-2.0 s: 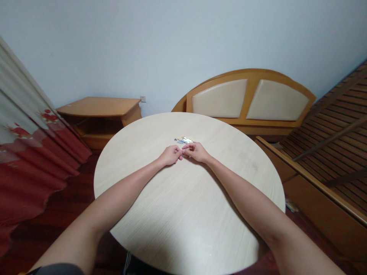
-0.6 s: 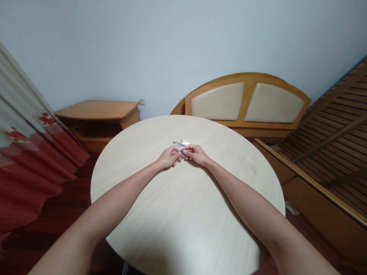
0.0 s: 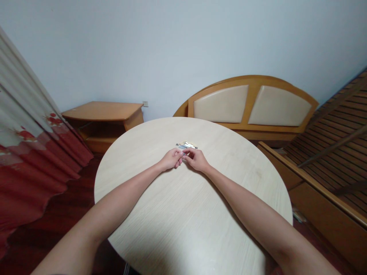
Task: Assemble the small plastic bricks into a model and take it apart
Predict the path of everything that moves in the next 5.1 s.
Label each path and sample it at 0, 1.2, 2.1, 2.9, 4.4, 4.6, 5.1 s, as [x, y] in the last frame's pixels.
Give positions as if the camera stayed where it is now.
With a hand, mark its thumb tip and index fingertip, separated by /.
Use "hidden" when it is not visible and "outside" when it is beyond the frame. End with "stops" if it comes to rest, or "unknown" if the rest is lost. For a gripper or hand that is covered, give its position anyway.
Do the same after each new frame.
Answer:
small dark gray brick: [185, 156] [193, 155] stops
flat white plastic plate: hidden hidden [193, 149] [183, 152] [182, 151] [182, 152] [181, 155]
left hand: [184, 152]/[182, 156] [174, 156]/[172, 156] [176, 158]/[174, 157] [180, 154]/[181, 149] [179, 154]/[182, 150] [179, 154]/[182, 151] [178, 155]/[181, 155]
right hand: [181, 157]/[181, 154] [195, 158]/[193, 158] [198, 152]/[197, 151] [186, 152]/[186, 152] [184, 153]/[183, 157] stops

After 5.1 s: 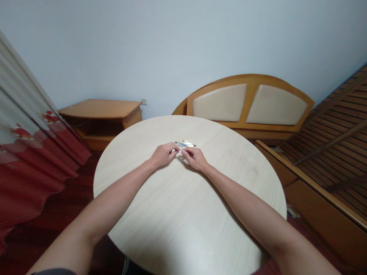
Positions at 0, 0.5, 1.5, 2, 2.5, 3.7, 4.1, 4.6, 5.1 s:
flat white plastic plate: [180, 152] [181, 151] [180, 152] [180, 153] [181, 152] [174, 165] stops
left hand: [177, 152]/[180, 153] [180, 153]/[180, 151] [177, 152]/[178, 153] [177, 151]/[180, 154] [179, 152]/[180, 152] [170, 166]/[170, 165] [174, 148]/[173, 152] [175, 155]/[175, 154] [176, 153]/[175, 148]
right hand: [181, 152]/[180, 155] [180, 153]/[179, 152] [181, 152]/[180, 153] [180, 153]/[178, 152] [181, 152]/[181, 156] [197, 145]/[193, 144] [195, 150]/[192, 149] [195, 150]/[193, 150] [195, 147]/[194, 147]

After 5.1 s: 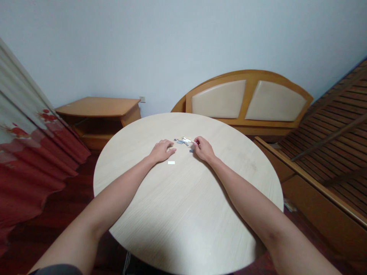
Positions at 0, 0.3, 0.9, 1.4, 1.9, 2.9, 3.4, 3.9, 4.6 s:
flat white plastic plate: [194, 143] [191, 147] [189, 147] [179, 149] stops
left hand: [175, 150]/[174, 145] [175, 164]/[175, 146] [177, 158]/[177, 146] [180, 152]/[182, 147] stops
right hand: [194, 144]/[193, 144] [189, 150]/[190, 150] [189, 147]/[190, 148] [181, 150]/[179, 150] stops

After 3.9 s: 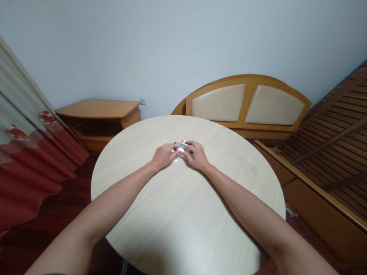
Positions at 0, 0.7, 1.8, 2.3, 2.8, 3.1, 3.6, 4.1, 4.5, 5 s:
flat white plastic plate: [181, 150] [180, 151] [181, 149] [181, 149] [181, 149] [181, 149] [180, 151] [179, 151] [174, 159] [174, 160]
left hand: [179, 151]/[179, 149] [180, 152]/[181, 149] [178, 152]/[180, 149] [178, 152]/[179, 149] [178, 151]/[179, 153] [178, 151]/[179, 152] [179, 152]/[180, 152] [180, 153]/[181, 153] [174, 160]/[172, 159] [174, 163]/[174, 160]
right hand: [182, 152]/[182, 150] [181, 153]/[181, 151] [182, 152]/[182, 150] [182, 151]/[182, 149] [183, 150]/[182, 152] [184, 149]/[182, 152] [182, 151]/[182, 153] [181, 152]/[182, 152] [199, 142]/[196, 145] [197, 148]/[194, 147]

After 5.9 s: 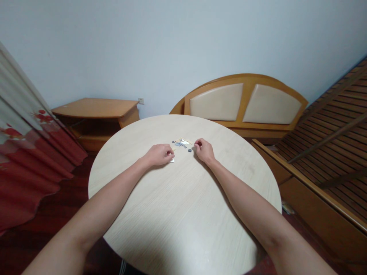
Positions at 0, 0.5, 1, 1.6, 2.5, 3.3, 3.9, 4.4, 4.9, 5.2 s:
thin gray plastic plate: [194, 147] [180, 150] stops
left hand: [173, 156]/[173, 157] [179, 152]/[180, 150] [178, 152]/[179, 151] [178, 152]/[180, 152] [178, 152]/[181, 149] stops
right hand: [195, 145]/[194, 146] [182, 151]/[180, 152] [181, 151]/[176, 149] [180, 150]/[177, 151] stops

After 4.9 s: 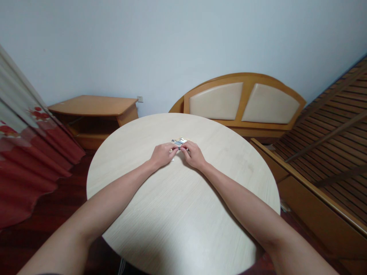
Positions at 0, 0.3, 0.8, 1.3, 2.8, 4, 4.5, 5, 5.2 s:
thin gray plastic plate: [179, 148] [179, 148] [179, 148] [179, 149] [193, 150] hidden hidden hidden hidden
small cream plastic brick: hidden hidden hidden hidden [183, 141] [179, 146] stops
right hand: [180, 148]/[179, 151] [180, 147]/[179, 151] [180, 148]/[179, 151] [181, 149]/[180, 150] [196, 148]/[193, 148] [183, 148]/[182, 148] [179, 150]/[178, 149] [180, 149]/[178, 146] [180, 148]/[178, 146]

